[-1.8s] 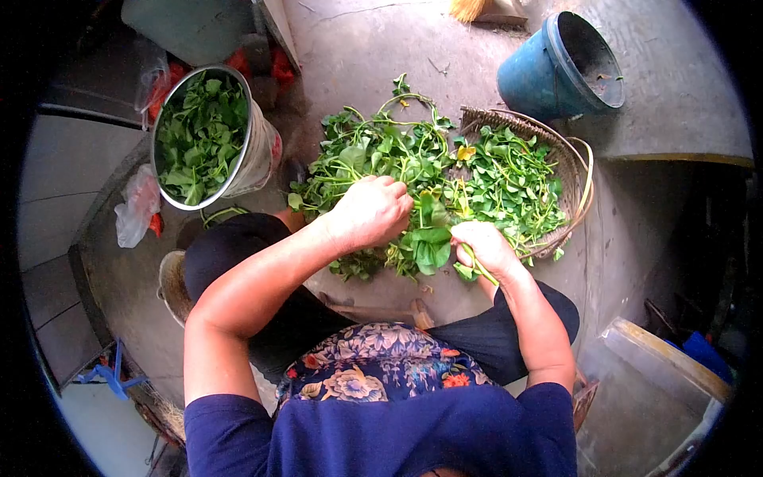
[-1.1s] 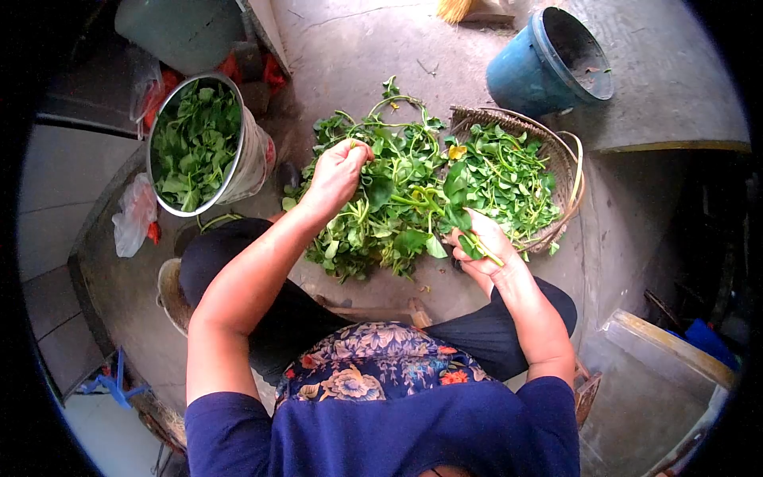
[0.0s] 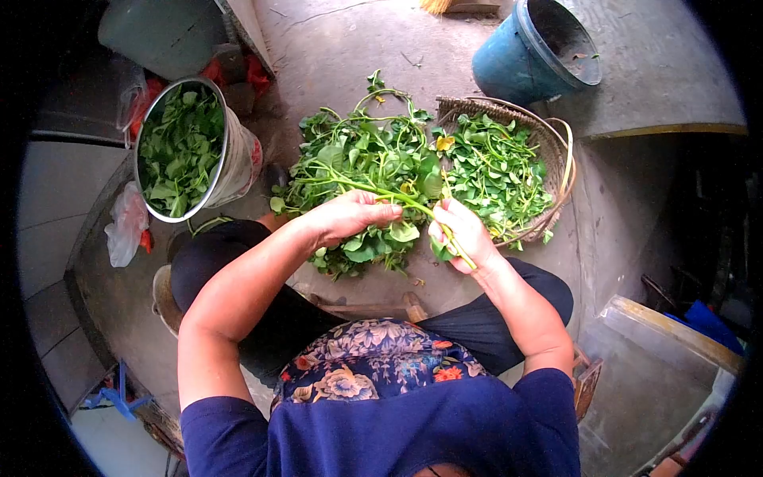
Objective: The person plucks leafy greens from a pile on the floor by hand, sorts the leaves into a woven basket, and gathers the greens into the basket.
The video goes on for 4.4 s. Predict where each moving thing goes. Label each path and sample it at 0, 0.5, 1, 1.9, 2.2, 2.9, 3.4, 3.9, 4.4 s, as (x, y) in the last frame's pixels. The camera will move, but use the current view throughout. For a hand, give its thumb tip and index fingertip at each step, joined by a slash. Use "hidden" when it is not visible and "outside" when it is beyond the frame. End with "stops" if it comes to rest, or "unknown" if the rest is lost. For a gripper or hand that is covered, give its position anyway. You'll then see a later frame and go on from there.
leafy vine stem: (434, 219) (429, 215) (432, 212) (426, 210) (423, 217) (394, 206) hidden hidden hidden
left hand: (401, 206)/(403, 220) (381, 203)/(379, 195) (399, 195)/(390, 190) (362, 153)/(368, 159) (347, 137)/(349, 139) (381, 209)/(370, 206) (176, 111)/(169, 97) (194, 137)/(182, 118) (212, 103)/(211, 76)
right hand: (438, 208)/(436, 212) (435, 207)/(439, 214) (436, 201)/(435, 204) (428, 198)/(425, 201) (425, 203)/(429, 204) (397, 209)/(405, 206) (417, 268)/(420, 249) (494, 229)/(506, 202) (477, 181)/(482, 182)

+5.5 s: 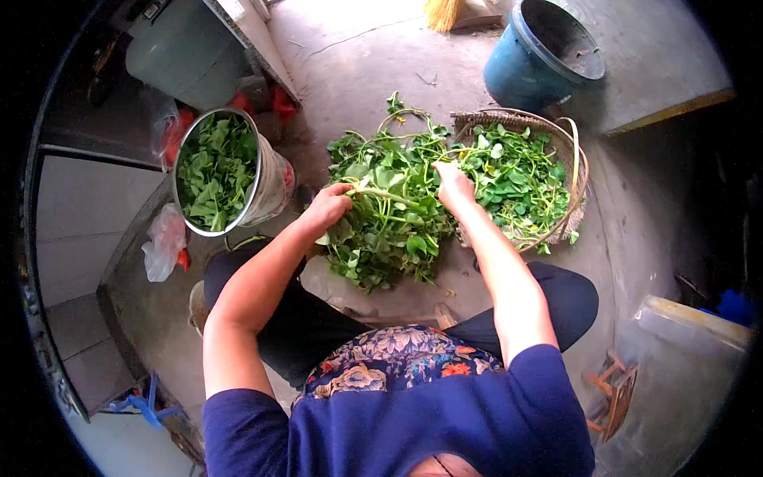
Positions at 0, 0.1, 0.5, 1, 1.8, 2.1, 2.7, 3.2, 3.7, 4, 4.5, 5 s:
leafy vine stem: hidden hidden (446, 161) (480, 119) (413, 221) (410, 208) hidden hidden hidden hidden hidden hidden
leafy vine stem: hidden hidden hidden hidden hidden hidden hidden (419, 149) (445, 183) (419, 205) (414, 218) (409, 207)
left hand: (349, 205)/(356, 194) (344, 208)/(352, 201) (346, 208)/(354, 196) (348, 214)/(355, 197) (385, 219)/(385, 237) (375, 213)/(378, 218) (355, 217)/(352, 215) (350, 219)/(349, 217) (394, 204)/(397, 195) (385, 190)/(395, 203) (379, 203)/(382, 213) (388, 218)/(383, 208)
right hand: (447, 178)/(436, 166) (436, 181)/(425, 169) (445, 169)/(442, 158) (492, 150)/(495, 144) (434, 218)/(433, 212) (429, 208)/(429, 203) (388, 193)/(404, 194) (434, 156)/(428, 160) (454, 186)/(450, 201) (429, 212)/(429, 221) (423, 224)/(424, 229) (427, 210)/(434, 208)

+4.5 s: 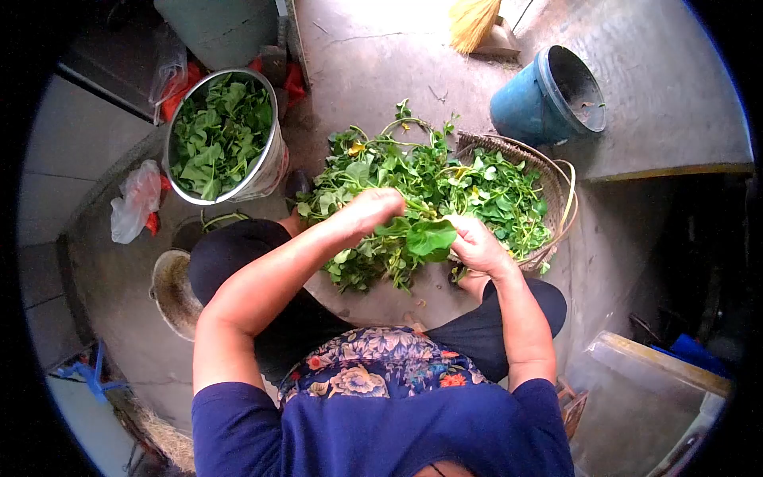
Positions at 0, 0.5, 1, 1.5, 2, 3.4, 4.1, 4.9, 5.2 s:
leafy vine stem: (432, 227) (429, 215) (420, 212) hidden hidden hidden hidden hidden hidden
leafy vine stem: hidden hidden hidden hidden (472, 174) (451, 205) (432, 228) (435, 233) (439, 241)
handful of plucked leaves: hidden hidden (385, 196) (360, 166) (380, 160) (391, 184) hidden hidden hidden
left hand: (399, 206)/(399, 215) (408, 222)/(402, 211) (400, 204)/(399, 203) (357, 137)/(362, 142) (380, 141)/(382, 146) (411, 183)/(409, 175) (421, 230)/(419, 226) (419, 230)/(423, 216) (423, 229)/(425, 219)
right hand: (441, 234)/(438, 239) (446, 222)/(452, 221) (431, 228)/(435, 225) (450, 179)/(457, 173) (463, 177)/(467, 180) (449, 223)/(442, 219) (434, 239)/(436, 238) (439, 233)/(432, 241) (449, 229)/(436, 233)

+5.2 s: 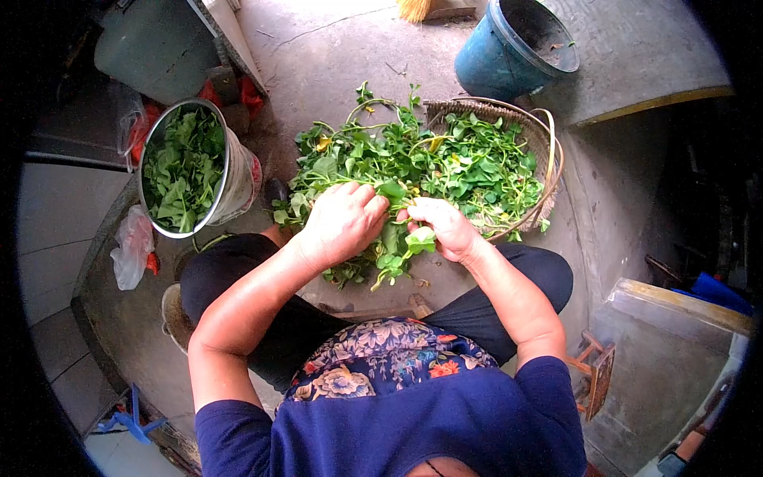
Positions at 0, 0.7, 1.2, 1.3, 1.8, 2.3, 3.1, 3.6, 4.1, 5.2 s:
woven basket with handles: (491, 167) (491, 167) (491, 167) (491, 167) (491, 167) (491, 167) (506, 168) (508, 160) (493, 157) (493, 157)
leafy vine stem: (403, 224) (412, 201) (403, 193) (404, 193) (389, 203) hidden hidden hidden hidden hidden
handful of plucked leaves: hidden hidden (335, 179) (315, 172) (231, 142) (177, 126) hidden hidden hidden hidden
left hand: (382, 215)/(381, 205) (379, 214)/(376, 205) (335, 147)/(341, 154) (373, 180)/(373, 176) (379, 206)/(375, 197) (181, 140)/(172, 121) (377, 241)/(386, 192) (366, 182)/(376, 151) (373, 201)/(386, 163) (427, 250)/(443, 235)
right hand: (412, 209)/(400, 216) (411, 202)/(411, 205) (402, 216)/(403, 217) (400, 221)/(401, 220) (391, 214)/(390, 215) (407, 232)/(407, 199) (591, 156)/(582, 161) (575, 137)/(572, 135) (534, 159)/(525, 148) (485, 184)/(494, 177)

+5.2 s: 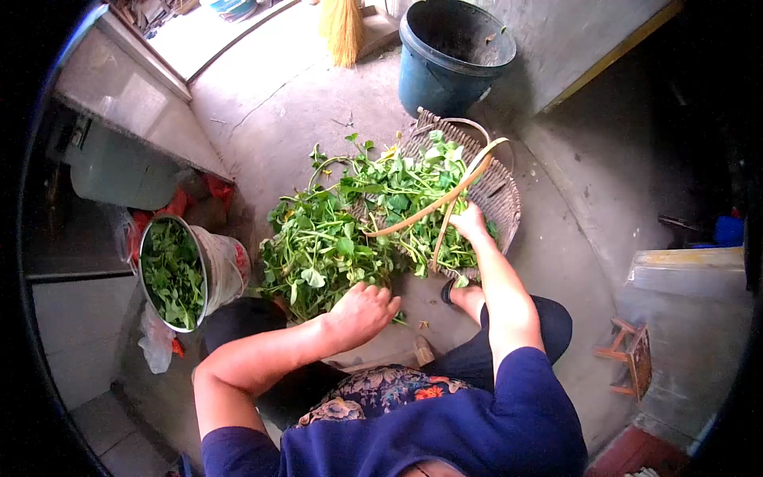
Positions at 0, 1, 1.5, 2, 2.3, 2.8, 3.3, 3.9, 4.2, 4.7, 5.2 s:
leafy vine stem: hidden (478, 255) (381, 268) hidden hidden hidden hidden hidden hidden hidden hidden
leafy vine stem: hidden hidden hidden hidden hidden (458, 182) (519, 205) (339, 236) hidden hidden hidden
leafy vine stem: hidden hidden hidden hidden hidden hidden hidden hidden hidden (477, 209) (433, 270)
left hand: (378, 318)/(393, 299) (339, 303)/(338, 297) (360, 292)/(368, 270) (341, 281)/(347, 265) (360, 310)/(369, 294) (365, 332)/(373, 316) (353, 334)/(361, 322) (350, 348)/(359, 339) (355, 352)/(361, 344) (355, 342)/(361, 333) (352, 314)/(339, 311)
right hand: (450, 217)/(460, 205) (495, 230)/(494, 222) (407, 259)/(398, 242) (456, 212)/(456, 209) (410, 233)/(418, 206) (458, 211)/(459, 206) (509, 222)/(504, 214) (423, 232)/(414, 214) (485, 207)/(489, 196) (489, 219)/(492, 207) (466, 281)/(459, 281)

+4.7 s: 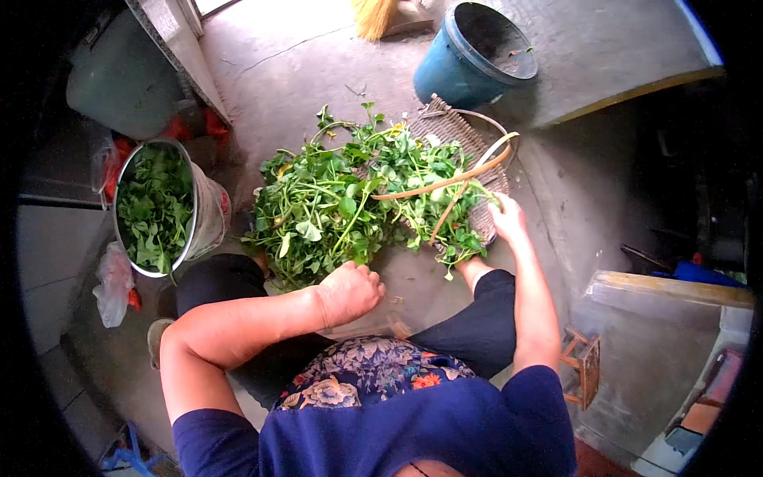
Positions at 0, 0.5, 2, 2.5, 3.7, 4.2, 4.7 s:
leafy vine stem: (482, 193) (456, 233) (389, 235) (416, 240) hidden hidden hidden
leafy vine stem: hidden hidden hidden hidden (487, 180) (516, 207) (438, 228)
left hand: (364, 298)/(371, 289) (382, 262)/(363, 259) (341, 245)/(336, 241) (300, 160)/(310, 163) (355, 185)/(361, 197) (355, 205)/(360, 213) (343, 166)/(343, 164)
right hand: (492, 204)/(495, 195) (485, 247)/(478, 247) (416, 242)/(417, 238) (417, 244)/(412, 248) (495, 188)/(491, 185) (539, 218)/(528, 215) (468, 202)/(461, 194)

